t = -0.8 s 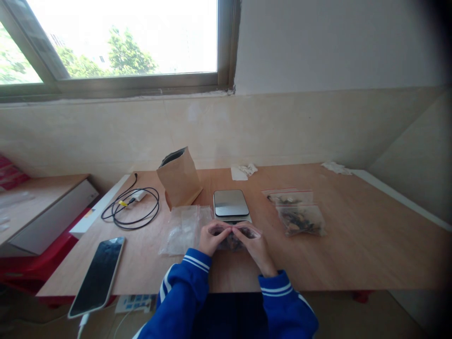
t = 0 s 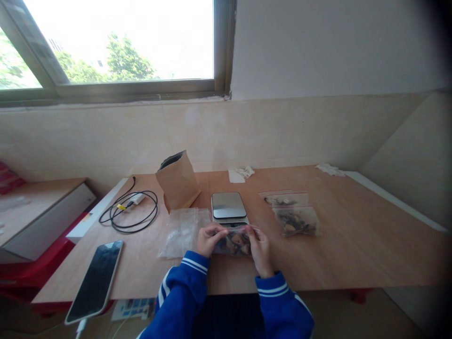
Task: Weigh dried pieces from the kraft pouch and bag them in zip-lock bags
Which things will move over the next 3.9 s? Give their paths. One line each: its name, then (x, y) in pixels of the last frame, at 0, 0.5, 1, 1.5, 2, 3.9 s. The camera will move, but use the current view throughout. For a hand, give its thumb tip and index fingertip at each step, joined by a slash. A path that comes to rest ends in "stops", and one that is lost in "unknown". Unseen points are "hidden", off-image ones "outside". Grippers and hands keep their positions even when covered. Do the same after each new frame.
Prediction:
zip-lock bag of dried pieces: (233, 242) (253, 245) (282, 239) (307, 234) (305, 230) (305, 230)
kraft paper pouch: (178, 182) (178, 182) (178, 182) (178, 182) (188, 185) (202, 218)
left hand: (226, 230)/(226, 234) (208, 221)/(225, 228) (209, 254)/(212, 239) (183, 216)/(154, 204) (184, 210)/(181, 203) (185, 217)/(186, 206)
right hand: (251, 227)/(242, 231) (284, 224)/(269, 236) unknown

